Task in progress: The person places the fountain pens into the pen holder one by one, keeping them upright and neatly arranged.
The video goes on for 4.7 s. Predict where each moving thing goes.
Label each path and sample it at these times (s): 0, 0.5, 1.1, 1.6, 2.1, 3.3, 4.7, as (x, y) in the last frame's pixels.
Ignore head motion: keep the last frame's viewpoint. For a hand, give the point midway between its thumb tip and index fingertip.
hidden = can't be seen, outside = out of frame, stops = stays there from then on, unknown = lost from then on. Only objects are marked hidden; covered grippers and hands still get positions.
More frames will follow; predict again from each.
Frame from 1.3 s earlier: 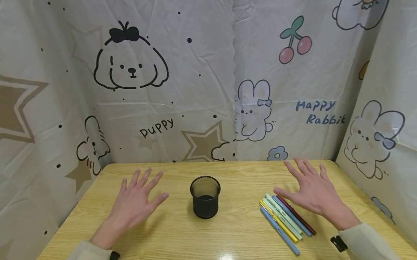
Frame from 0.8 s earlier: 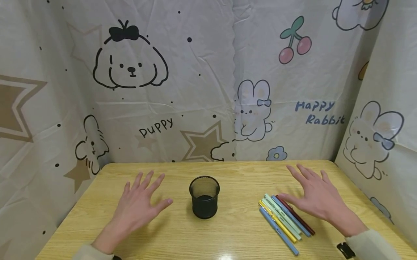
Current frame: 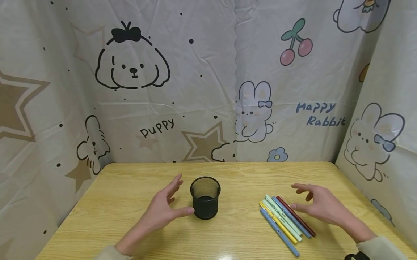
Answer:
left hand: (188, 188) (195, 189) (199, 189) (200, 189) (202, 189) (203, 192) (205, 192)
right hand: (288, 195) (289, 200) (292, 207) (292, 210) (294, 212) stops

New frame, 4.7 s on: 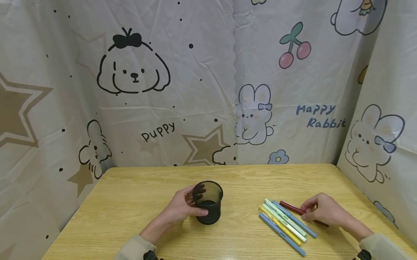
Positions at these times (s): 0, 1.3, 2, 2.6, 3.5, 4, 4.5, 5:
dark red fountain pen: (304, 214) (285, 199) (267, 191) (245, 180) (220, 173) (212, 175) (208, 179) (206, 183)
right hand: (297, 211) (281, 197) (264, 190) (243, 181) (218, 172) (210, 174) (207, 179) (205, 182)

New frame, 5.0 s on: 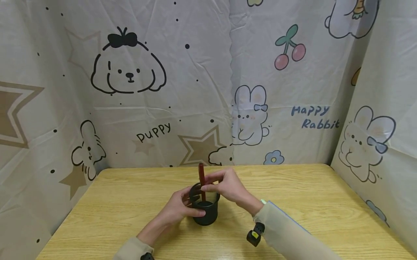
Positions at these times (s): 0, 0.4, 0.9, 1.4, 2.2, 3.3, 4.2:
dark red fountain pen: (203, 184) (201, 187) (201, 188) (200, 196) stops
right hand: (201, 183) (199, 186) (199, 188) (206, 184) (265, 198) (285, 206) (288, 214)

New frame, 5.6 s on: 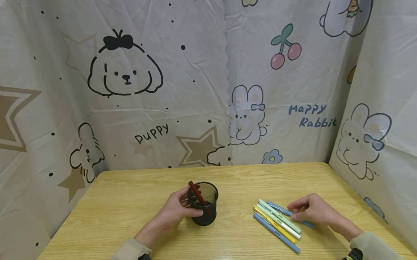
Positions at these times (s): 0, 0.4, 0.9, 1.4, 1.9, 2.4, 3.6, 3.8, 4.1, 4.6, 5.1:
blue fountain pen: (291, 214) (290, 214) (291, 214) (291, 214) (292, 214) (292, 212) (275, 194) (269, 191) (266, 190) (258, 186) (248, 185)
right hand: (287, 211) (285, 212) (286, 211) (285, 212) (285, 212) (286, 210) (270, 191) (265, 187) (261, 186) (255, 182) (246, 182)

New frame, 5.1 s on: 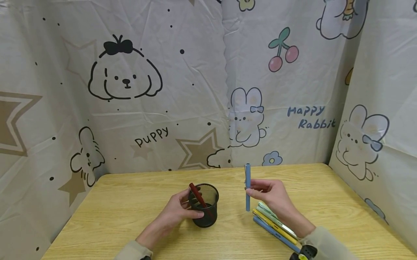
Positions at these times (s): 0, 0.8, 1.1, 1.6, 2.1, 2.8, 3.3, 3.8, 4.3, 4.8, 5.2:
blue fountain pen: (248, 187) (224, 175) (214, 174) (207, 180) (206, 183) (201, 187) (202, 196) stops
right hand: (245, 184) (224, 175) (213, 174) (206, 179) (204, 181) (202, 184) (215, 182) (247, 189) (266, 199) (280, 204) (280, 210)

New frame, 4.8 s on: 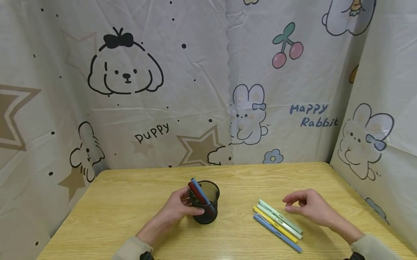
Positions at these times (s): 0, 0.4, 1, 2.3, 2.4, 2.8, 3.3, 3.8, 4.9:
right hand: (281, 203) (281, 208) (279, 211) (280, 212) (280, 212) (282, 212) stops

